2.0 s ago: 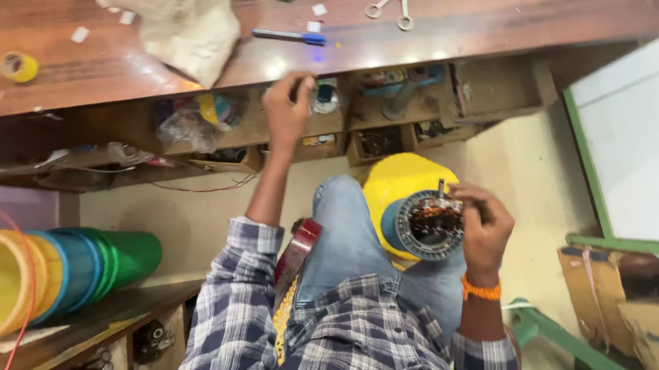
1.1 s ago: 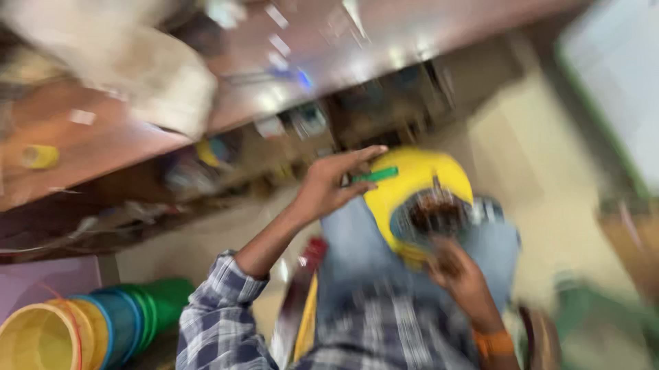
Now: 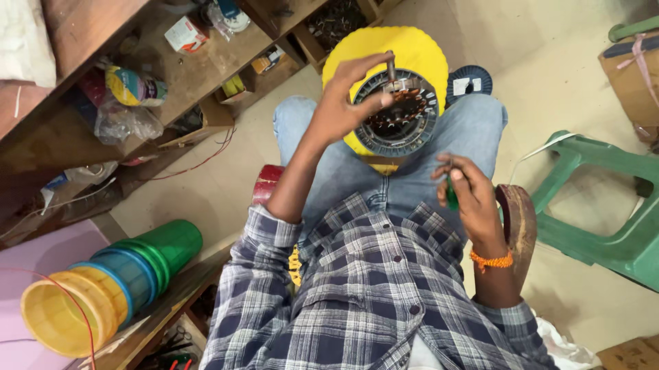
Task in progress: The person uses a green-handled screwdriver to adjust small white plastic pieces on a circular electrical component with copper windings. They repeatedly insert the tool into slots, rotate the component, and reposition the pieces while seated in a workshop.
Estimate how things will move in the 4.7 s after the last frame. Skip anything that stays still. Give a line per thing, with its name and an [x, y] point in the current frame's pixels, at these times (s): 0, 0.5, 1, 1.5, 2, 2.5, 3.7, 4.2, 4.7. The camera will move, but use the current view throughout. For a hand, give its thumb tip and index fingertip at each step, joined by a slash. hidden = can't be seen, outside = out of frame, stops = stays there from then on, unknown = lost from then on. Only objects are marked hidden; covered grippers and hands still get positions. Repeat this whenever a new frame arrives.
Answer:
green-handled screwdriver: [451, 189] [471, 116] [477, 52] [458, 77] [456, 79] [455, 82] [443, 167] [423, 125] [424, 131]
copper-wound stator with steel shaft: [396, 101] [408, 98] [432, 94] [430, 96] [436, 96] [436, 97] [411, 106] [405, 103] [409, 109]
left hand: [387, 98]/[387, 60] [396, 116]/[390, 67] [389, 121]/[385, 93] [387, 108]/[387, 84] [433, 102]/[431, 68] [428, 113]/[425, 71] [414, 103]/[418, 84] [412, 104]/[416, 77] [414, 113]/[417, 88]
right hand: [455, 171]/[441, 162] [469, 121]/[468, 106] [479, 59]/[470, 45] [462, 85]/[456, 74] [455, 77]/[469, 69] [458, 87]/[458, 78] [444, 149]/[431, 141] [424, 122]/[411, 107] [425, 129]/[412, 114]

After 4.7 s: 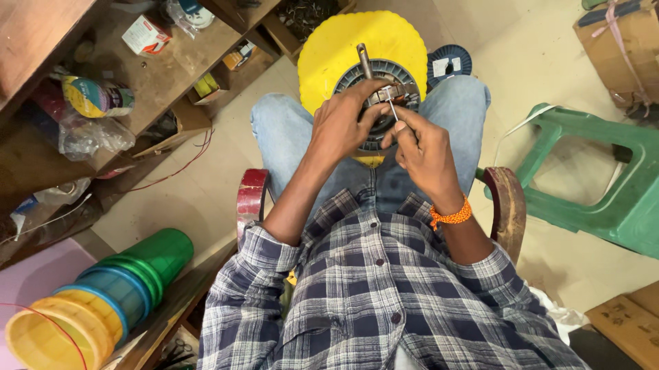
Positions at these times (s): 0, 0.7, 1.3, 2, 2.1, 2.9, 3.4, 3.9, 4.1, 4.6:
green-handled screwdriver: [398, 124] [389, 127] [390, 134] [385, 112] [384, 112] [380, 107] [382, 108] [381, 102] [388, 116] [431, 105]
copper-wound stator with steel shaft: [383, 100] [379, 107] [377, 99] [370, 94] [369, 94] [367, 95] [369, 94] [369, 92] [371, 104] [380, 131]
small white plastic piece: hidden [378, 93] [378, 93] [378, 93] [378, 93] [378, 93] [372, 88] [370, 85] [376, 98] [389, 135]
left hand: [386, 107]/[386, 80] [378, 114]/[379, 89] [380, 107]/[370, 59] [369, 97]/[372, 76] [369, 96]/[373, 76] [369, 96]/[368, 82] [373, 96]/[372, 81] [371, 95]/[367, 82] [378, 107]/[372, 83] [392, 150]/[357, 94]
right hand: [399, 123]/[384, 108] [390, 129]/[376, 118] [389, 134]/[381, 114] [387, 115]/[374, 102] [387, 113]/[373, 99] [383, 108]/[370, 103] [388, 112]/[371, 99] [382, 102]/[374, 102] [388, 122]/[383, 115] [401, 125]/[401, 111]

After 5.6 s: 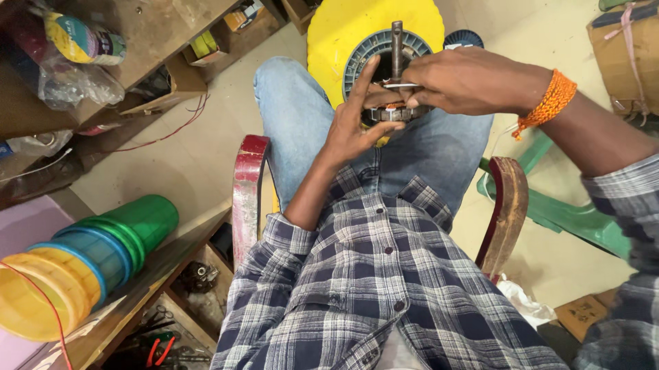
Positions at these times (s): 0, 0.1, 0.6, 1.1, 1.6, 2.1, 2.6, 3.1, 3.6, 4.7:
green-handled screwdriver: [412, 85] [410, 82] [429, 45] outside outside outside hidden hidden hidden hidden
copper-wound stator with steel shaft: [395, 106] [396, 104] [407, 88] [420, 64] [423, 54] [423, 58] [430, 68] [428, 75] [417, 79] [411, 76]
small white plastic piece: hidden hidden [427, 80] outside outside outside outside [436, 105] [432, 92] [424, 74]
left hand: [403, 125]/[370, 55] [405, 122]/[369, 49] [416, 110]/[381, 30] [427, 69]/outside [427, 63]/outside [426, 66]/outside [438, 94]/[429, 24] [435, 95]/[442, 45] [427, 89]/[428, 60] [425, 88]/[423, 51]
right hand: [417, 102]/[420, 88] [417, 96]/[423, 83] [424, 68]/[426, 66] outside outside outside outside [444, 101]/[451, 101] [448, 85]/[451, 82] [435, 77]/[435, 70]

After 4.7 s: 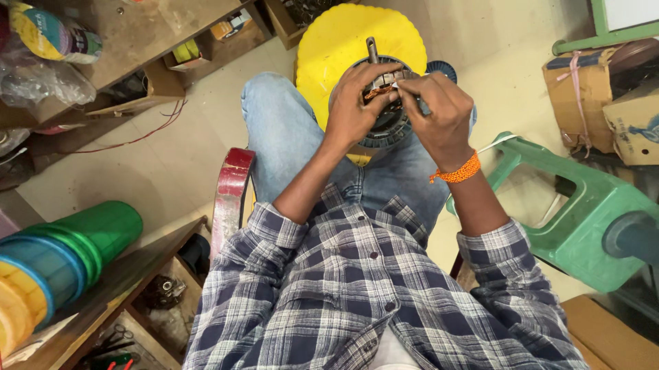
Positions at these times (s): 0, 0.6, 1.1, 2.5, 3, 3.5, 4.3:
copper-wound stator with steel shaft: [383, 86] [388, 80] [386, 82] [389, 84] [394, 88] [393, 88] [401, 90]
small white plastic piece: [394, 85] [395, 80] [394, 80] hidden hidden hidden [413, 88]
left hand: [395, 98]/[394, 64] [389, 85]/[390, 65] [390, 87]/[392, 62] [386, 96]/[393, 75] [391, 100]/[396, 78] [392, 98]/[398, 80] [397, 102]/[403, 68]
right hand: [404, 88]/[405, 80] [405, 86]/[404, 79] [400, 90]/[397, 86] [420, 94]/[412, 84] [420, 94]/[415, 91] stops

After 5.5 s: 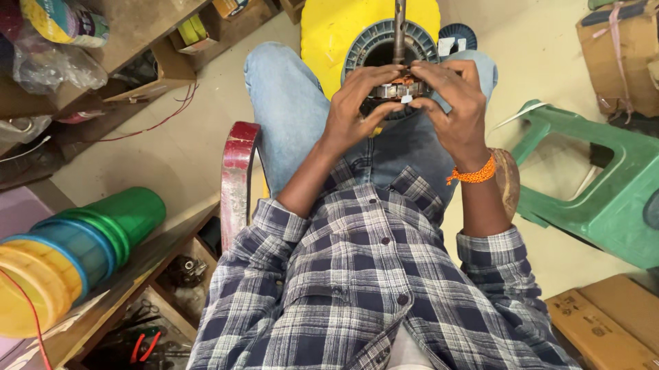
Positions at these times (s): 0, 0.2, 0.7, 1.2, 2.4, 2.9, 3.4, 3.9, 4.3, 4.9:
left hand: [402, 110]/[395, 74] [402, 112]/[393, 82] [403, 113]/[391, 89] [406, 111]/[399, 80] [412, 118]/[405, 98] [414, 120]/[406, 100] [409, 101]/[404, 74] [406, 120]/[400, 93] [409, 134]/[405, 109] [408, 116]/[406, 89]
right hand: [408, 104]/[416, 66] [404, 108]/[415, 72] [404, 106]/[416, 75] [416, 104]/[431, 64] [415, 115]/[430, 79] [416, 116]/[429, 81] [417, 94]/[432, 61] [416, 114]/[427, 87] [425, 122]/[427, 99] [440, 64]/[440, 46]

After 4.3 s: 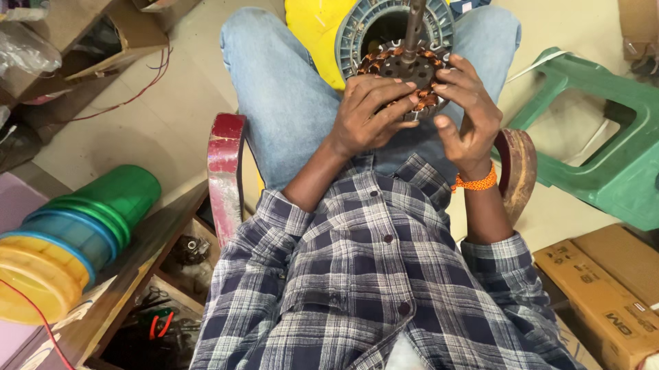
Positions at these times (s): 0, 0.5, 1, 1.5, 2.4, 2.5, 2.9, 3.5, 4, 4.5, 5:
green-handled screwdriver: hidden hidden outside outside [418, 142] [417, 142] [417, 140] [418, 137] [416, 133] [463, 131] [464, 103]
copper-wound stator with steel shaft: [404, 78] [404, 67] [402, 50] [395, 68] [400, 91] [399, 90] [400, 86] [398, 88] [398, 88] [396, 85] [399, 79]
left hand: [416, 123]/[413, 99] [415, 102]/[413, 74] [415, 72]/[413, 39] [406, 90]/[401, 63] [407, 123]/[405, 96] [407, 123]/[406, 97] [409, 123]/[405, 95] [408, 124]/[405, 100] [407, 124]/[402, 105] [403, 118]/[394, 95] [410, 108]/[412, 84]
right hand: [436, 116]/[438, 86] [459, 55]/[458, 27] unknown

